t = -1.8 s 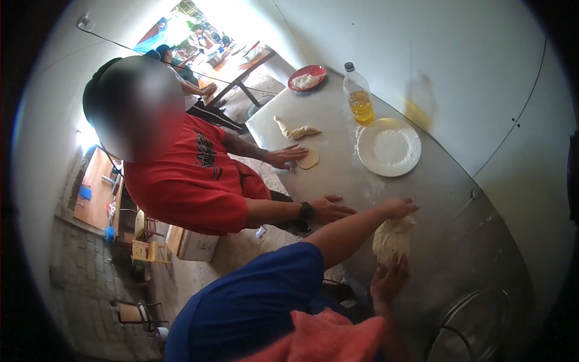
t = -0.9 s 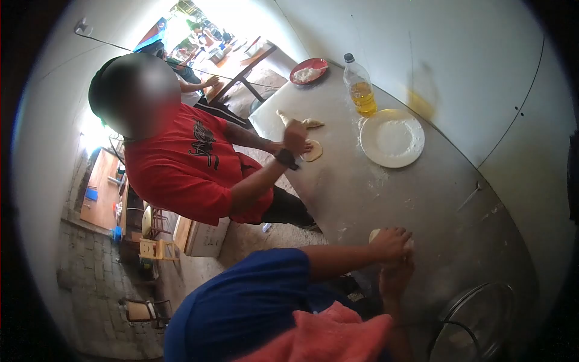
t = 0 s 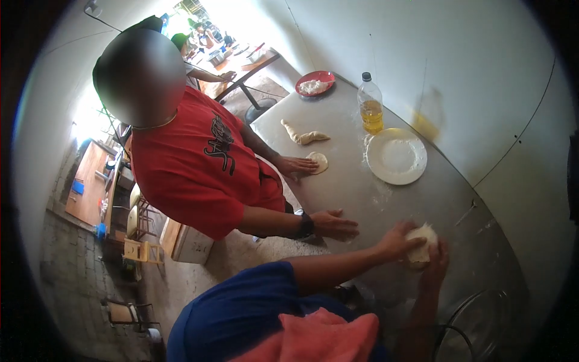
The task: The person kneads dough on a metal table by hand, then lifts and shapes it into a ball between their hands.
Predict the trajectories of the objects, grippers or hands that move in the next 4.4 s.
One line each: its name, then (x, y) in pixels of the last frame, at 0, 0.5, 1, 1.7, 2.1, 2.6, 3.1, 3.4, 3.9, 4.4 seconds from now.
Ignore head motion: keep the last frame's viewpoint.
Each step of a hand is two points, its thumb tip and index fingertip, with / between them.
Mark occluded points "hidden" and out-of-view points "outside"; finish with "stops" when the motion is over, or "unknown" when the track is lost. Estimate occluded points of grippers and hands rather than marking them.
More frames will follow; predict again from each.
large ball of pale dough: (420, 247) (413, 244) (414, 242) (418, 220) (418, 214) (410, 221) (401, 250) (398, 252) (417, 213) (409, 229)
left hand: (423, 240)/(416, 230) (393, 251)/(398, 233) (411, 244)/(412, 227) (416, 225)/(406, 220) (390, 235)/(392, 222) (409, 218)/(412, 207) (366, 270)/(377, 257) (395, 244)/(390, 234) (400, 228)/(407, 205) (413, 216)/(415, 207)
right hand: (432, 245)/(429, 238) (439, 247)/(449, 240) (416, 239)/(423, 233) (421, 221)/(428, 215) (435, 212)/(446, 198) (409, 222)/(419, 210) (400, 280)/(412, 263) (405, 241)/(414, 241) (422, 216)/(432, 202) (414, 218)/(420, 211)

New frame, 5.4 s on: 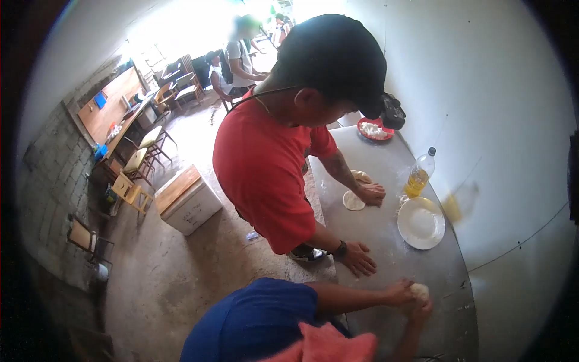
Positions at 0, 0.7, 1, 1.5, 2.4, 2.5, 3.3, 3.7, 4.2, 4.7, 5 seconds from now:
large ball of pale dough: (418, 294) (410, 296) (398, 310) (412, 296) (403, 305) (403, 305) (409, 296) (403, 304) (411, 296) (411, 294) (405, 305)
left hand: (414, 300)/(414, 283) (404, 302)/(408, 295) (403, 306)/(409, 298) (428, 285)/(435, 274) (404, 307)/(407, 301) (403, 303)/(406, 297) (422, 278)/(421, 272) (390, 314)/(400, 307) (422, 284)/(427, 277) (421, 288)/(421, 280) (386, 317)/(394, 308)
right hand: (418, 296)/(425, 292) (410, 297)/(414, 295) (402, 301)/(407, 302) (431, 287)/(437, 287) (406, 303)/(411, 302) (410, 300)/(415, 297) (425, 281)/(423, 281) (395, 319)/(398, 317) (424, 284)/(429, 283) (419, 292)/(427, 288) (400, 324)/(406, 317)

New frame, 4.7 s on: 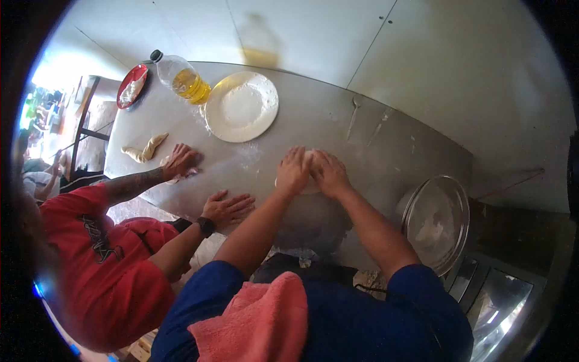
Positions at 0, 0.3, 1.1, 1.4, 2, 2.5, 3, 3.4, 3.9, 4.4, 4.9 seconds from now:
large ball of pale dough: (308, 176) (312, 202) (309, 166) (309, 185) (310, 211) (309, 197) (308, 196) (305, 177) (304, 186) (310, 217) (312, 227)
left hand: (310, 161)/(303, 149) (307, 234)/(306, 215) (304, 130)/(299, 116) (306, 166)/(300, 152) (298, 196)/(289, 190) (286, 199)/(279, 187) (304, 191)/(299, 177) (301, 143)/(294, 129) (297, 172)/(284, 169) (308, 240)/(306, 220) (315, 242)/(305, 227)
right hand: (312, 169)/(316, 153) (330, 221)/(328, 208) (314, 127)/(318, 124) (315, 169)/(319, 158) (314, 205)/(320, 198) (315, 192)/(314, 172) (308, 192)/(311, 188) (312, 154)/(317, 148) (312, 194)/(316, 182) (347, 215)/(352, 204) (322, 233)/(319, 218)

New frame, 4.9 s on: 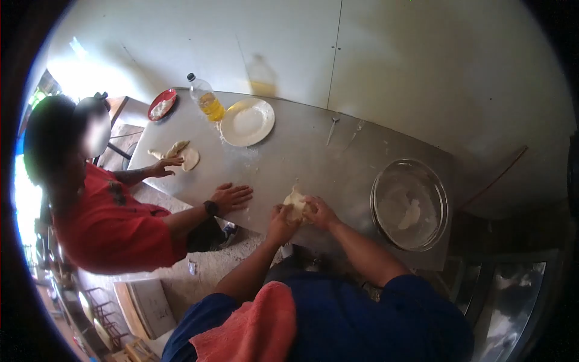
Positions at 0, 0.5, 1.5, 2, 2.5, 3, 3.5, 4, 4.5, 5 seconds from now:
large ball of pale dough: (296, 206) (307, 224) (296, 180) (295, 164) (299, 179) (301, 184) (304, 164) (301, 177) (305, 171) (305, 169)
left hand: (297, 219)/(289, 206) (295, 220)/(287, 211) (294, 171)/(293, 167) (303, 139)/(302, 134) (316, 152)/(307, 152) (318, 171)/(313, 168) (311, 135)/(308, 129) (321, 180)/(309, 160) (317, 154)/(310, 150) (316, 145)/(308, 142)
right hand: (304, 213)/(302, 200) (312, 218)/(320, 204) (296, 168)/(297, 165) (302, 161)/(308, 154) (301, 197)/(306, 174) (309, 210)/(309, 192) stops

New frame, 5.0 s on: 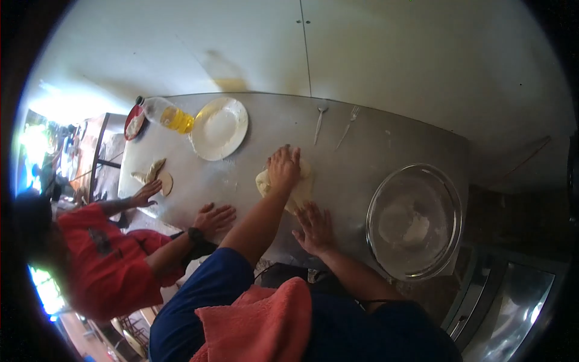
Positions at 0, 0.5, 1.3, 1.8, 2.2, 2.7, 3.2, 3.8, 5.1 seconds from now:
large ball of pale dough: (288, 185) (289, 195) (288, 177) (289, 189) (289, 171) (288, 191) (291, 191) (283, 187) (269, 243)
left hand: (298, 153)/(289, 147) (308, 193)/(295, 180) (282, 142)/(282, 138) (303, 187)/(291, 174) (295, 148)/(291, 134) (304, 193)/(292, 176) (305, 185)/(295, 170) (295, 180)/(286, 162) (242, 228)/(265, 218)
right hand: (296, 232)/(298, 209) (299, 233)/(300, 211) (297, 233)/(300, 208) (299, 235)/(300, 211) (297, 232)/(299, 208) (298, 234)/(301, 210) (298, 233)/(302, 210) (300, 238)/(300, 215) (264, 237)/(261, 224)

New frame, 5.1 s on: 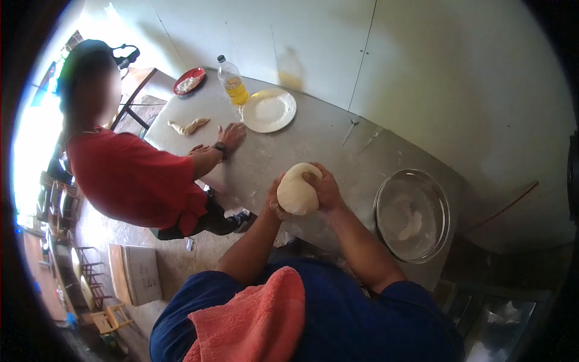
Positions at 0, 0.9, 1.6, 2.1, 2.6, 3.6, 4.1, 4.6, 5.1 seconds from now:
large ball of pale dough: (299, 189) (314, 226) (246, 226) (268, 195) (332, 197) (319, 154) (316, 149) (302, 135) (295, 167)
left hand: (279, 174)/(299, 173) (286, 233)/(304, 212) (220, 212)/(247, 205) (227, 185)/(263, 169) (306, 178)/(305, 167) (276, 127)/(300, 137) (298, 119)/(325, 126) (279, 105)/(307, 114) (286, 137)/(289, 135)
right hand: (305, 173)/(303, 167) (347, 207)/(317, 198) (276, 186)/(251, 194) (303, 188)/(274, 172) (347, 184)/(344, 169) (335, 135)/(322, 132) (334, 101)/(314, 117) (316, 122)/(306, 120) (294, 143)/(291, 146)

